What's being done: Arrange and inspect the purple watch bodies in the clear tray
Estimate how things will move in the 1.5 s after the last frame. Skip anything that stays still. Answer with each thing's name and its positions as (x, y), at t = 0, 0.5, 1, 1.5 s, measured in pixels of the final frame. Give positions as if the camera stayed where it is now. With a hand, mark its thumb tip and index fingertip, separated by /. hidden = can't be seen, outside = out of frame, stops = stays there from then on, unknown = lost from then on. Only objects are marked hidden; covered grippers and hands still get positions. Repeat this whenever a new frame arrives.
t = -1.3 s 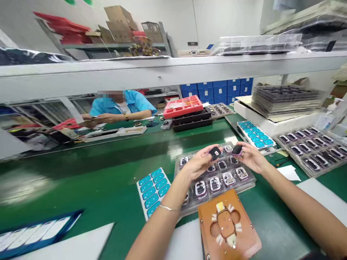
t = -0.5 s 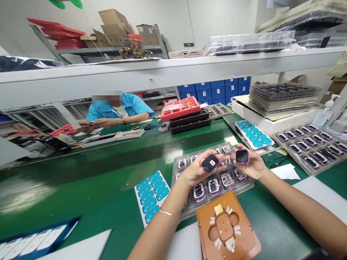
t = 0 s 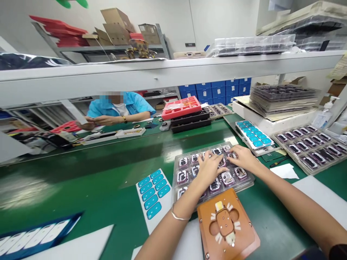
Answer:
left hand: (228, 167)/(225, 156) (227, 167)/(225, 165) stops

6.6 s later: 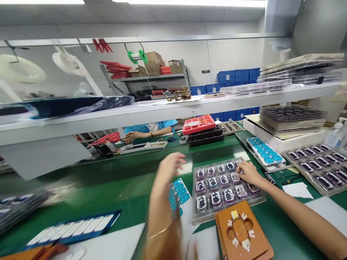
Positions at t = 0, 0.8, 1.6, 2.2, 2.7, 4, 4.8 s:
purple watch body with black screen: (242, 172) (240, 163) (207, 152) (238, 164) (240, 162) (240, 162) hidden
purple watch body with white sticker: hidden hidden hidden hidden hidden (231, 167) (210, 152)
left hand: (183, 151)/(189, 156) (237, 175)/(233, 174) (198, 150)/(204, 150) (241, 165)/(242, 166) (245, 166)/(242, 170) (236, 174)/(238, 171) (245, 197)/(244, 185)
right hand: (240, 174)/(238, 172) (238, 164)/(238, 163) (208, 154)/(206, 154) (254, 170)/(255, 171) (251, 173)/(252, 173) (250, 198)/(247, 185) (213, 154)/(214, 158)

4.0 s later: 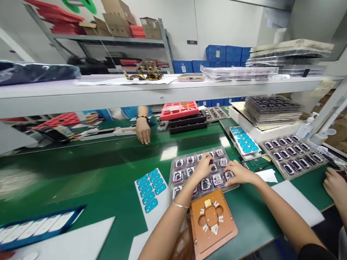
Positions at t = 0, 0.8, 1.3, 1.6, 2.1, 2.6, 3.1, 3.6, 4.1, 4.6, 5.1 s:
purple watch body with red-marked sticker: hidden hidden hidden hidden (210, 170) (214, 159) (210, 180) (205, 193) (204, 200) stops
purple watch body with white sticker: (210, 158) (186, 145) (146, 132) (145, 133) hidden hidden hidden hidden hidden hidden hidden
left hand: (214, 165)/(217, 162) (220, 187)/(221, 175) unknown
right hand: (225, 187)/(224, 174) (190, 147)/(191, 152) (141, 132)/(143, 130) (141, 131)/(145, 131) (194, 155)/(199, 158) (208, 171)/(217, 161) (204, 193)/(211, 184) (201, 211)/(207, 199) (202, 216)/(209, 207) stops

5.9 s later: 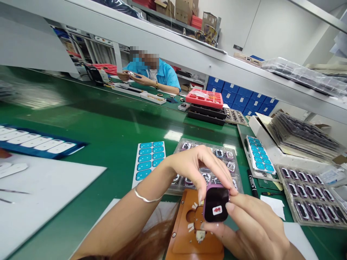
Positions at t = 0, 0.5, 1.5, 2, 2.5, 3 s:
purple watch body with red-marked sticker: (216, 204) (216, 204) (217, 201) (232, 167) (231, 167) hidden
left hand: (201, 218)/(231, 193) (202, 217)/(230, 195) (205, 212)/(230, 193) (224, 182)/(227, 161) (219, 178)/(221, 169) (220, 178)/(224, 169)
right hand: (215, 219)/(221, 212) (215, 218)/(223, 212) (217, 219)/(225, 208) (238, 172)/(232, 164) (235, 185)/(234, 175) (232, 185)/(229, 179)

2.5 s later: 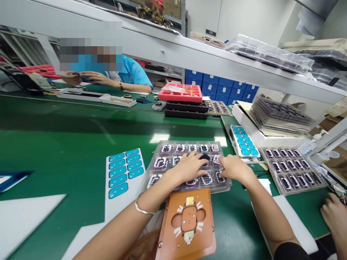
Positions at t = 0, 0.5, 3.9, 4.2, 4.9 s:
purple watch body with red-marked sticker: (220, 176) (219, 174) (211, 161) (216, 154) (215, 147)
left hand: (206, 173)/(208, 163) (207, 173)/(210, 163) (218, 183)/(221, 180) (220, 184)/(223, 179) (214, 173)/(214, 168)
right hand: (222, 177)/(221, 167) (220, 177)/(216, 172) (214, 179)/(225, 161) (215, 168)/(226, 153) (221, 148)/(212, 148)

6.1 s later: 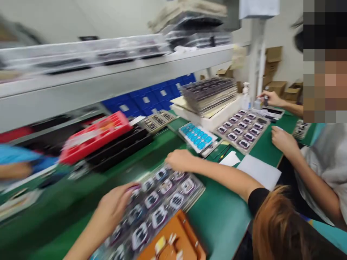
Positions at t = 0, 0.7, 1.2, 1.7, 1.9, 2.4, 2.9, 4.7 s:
left hand: (135, 188)/(151, 187) (178, 200)/(182, 196) (183, 197)/(186, 190) (181, 204)/(181, 196) (177, 201)/(179, 193) stops
right hand: (173, 164)/(171, 167) (179, 160)/(180, 153) unknown

